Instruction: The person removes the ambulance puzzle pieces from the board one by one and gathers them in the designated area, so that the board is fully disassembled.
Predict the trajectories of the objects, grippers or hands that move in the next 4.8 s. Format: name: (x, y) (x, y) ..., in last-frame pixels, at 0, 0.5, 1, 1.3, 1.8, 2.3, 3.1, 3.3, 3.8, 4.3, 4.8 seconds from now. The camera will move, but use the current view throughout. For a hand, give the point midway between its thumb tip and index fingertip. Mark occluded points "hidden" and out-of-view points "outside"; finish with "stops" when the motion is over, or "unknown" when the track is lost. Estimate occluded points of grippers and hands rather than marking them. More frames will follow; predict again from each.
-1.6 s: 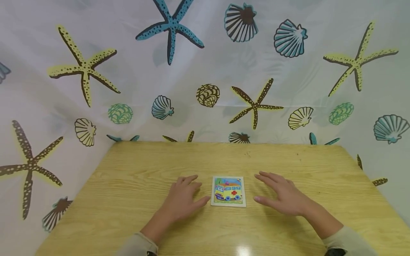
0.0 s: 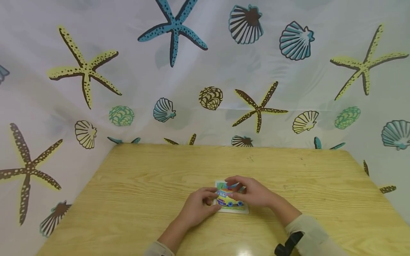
right hand: (214, 181) (211, 178) (209, 180) (208, 183) (208, 185) (208, 186) (205, 185) (205, 185) (206, 185) (207, 183) (212, 178)

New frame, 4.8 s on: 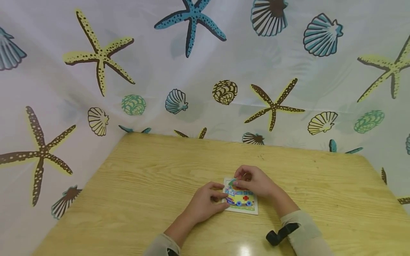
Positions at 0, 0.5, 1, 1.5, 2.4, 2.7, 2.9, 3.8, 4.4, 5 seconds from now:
green and blue corner puzzle piece: (233, 183) (244, 182) (258, 186) (261, 186) (261, 187) (261, 187) (261, 188) hidden hidden hidden
right hand: (221, 175) (231, 174) (244, 177) (246, 178) (246, 179) (246, 179) (246, 176) (228, 174) (219, 176) (220, 178)

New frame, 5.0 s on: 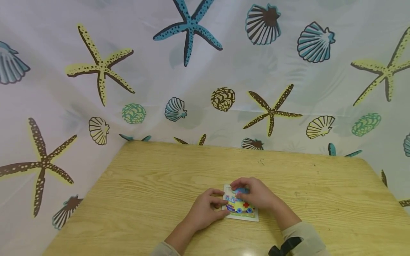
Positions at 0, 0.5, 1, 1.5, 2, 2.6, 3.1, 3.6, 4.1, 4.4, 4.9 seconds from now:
blue and pink edge puzzle piece: (241, 191) (240, 191) (240, 191) (239, 190) (243, 189) (254, 190) (265, 189) (274, 191) stops
right hand: (220, 184) (224, 183) (227, 181) (229, 179) (233, 179) (244, 178) (253, 177) (259, 179) (263, 184) (263, 181) (258, 178)

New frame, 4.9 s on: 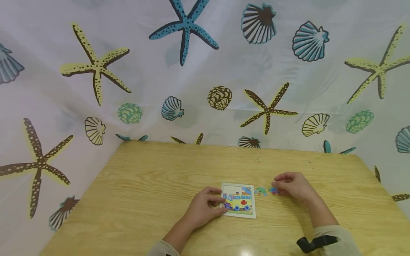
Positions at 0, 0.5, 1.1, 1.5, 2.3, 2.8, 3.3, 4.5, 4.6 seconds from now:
blue and orange corner puzzle piece: (247, 190) (247, 190) (247, 190) (247, 190) (248, 191) (249, 190) (253, 189) (279, 187) (281, 187)
right hand: (255, 176) (241, 176) (225, 176) (227, 182) (228, 187) (231, 183) (235, 181) (260, 176) (262, 176)

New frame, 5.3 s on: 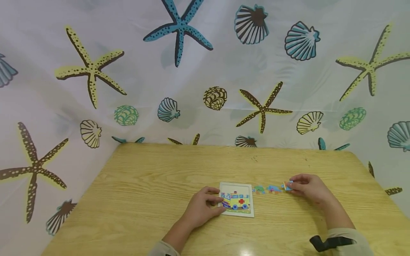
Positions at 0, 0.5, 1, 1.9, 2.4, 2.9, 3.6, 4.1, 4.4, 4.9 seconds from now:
right hand: (270, 176) (273, 180) (273, 179) (258, 176) (246, 177) (234, 178) (219, 184) (216, 187) stops

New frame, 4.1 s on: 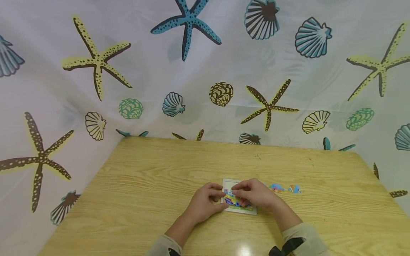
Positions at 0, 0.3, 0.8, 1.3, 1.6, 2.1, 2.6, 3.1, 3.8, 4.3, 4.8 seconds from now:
yellow puzzle piece with blue windshield: (229, 193) (230, 193) (229, 193) (230, 193) (231, 193) (238, 193) (250, 194) (263, 192) (262, 198) stops
right hand: (220, 184) (220, 184) (220, 185) (220, 184) (221, 183) (227, 184) (239, 185) (251, 183) (248, 188) stops

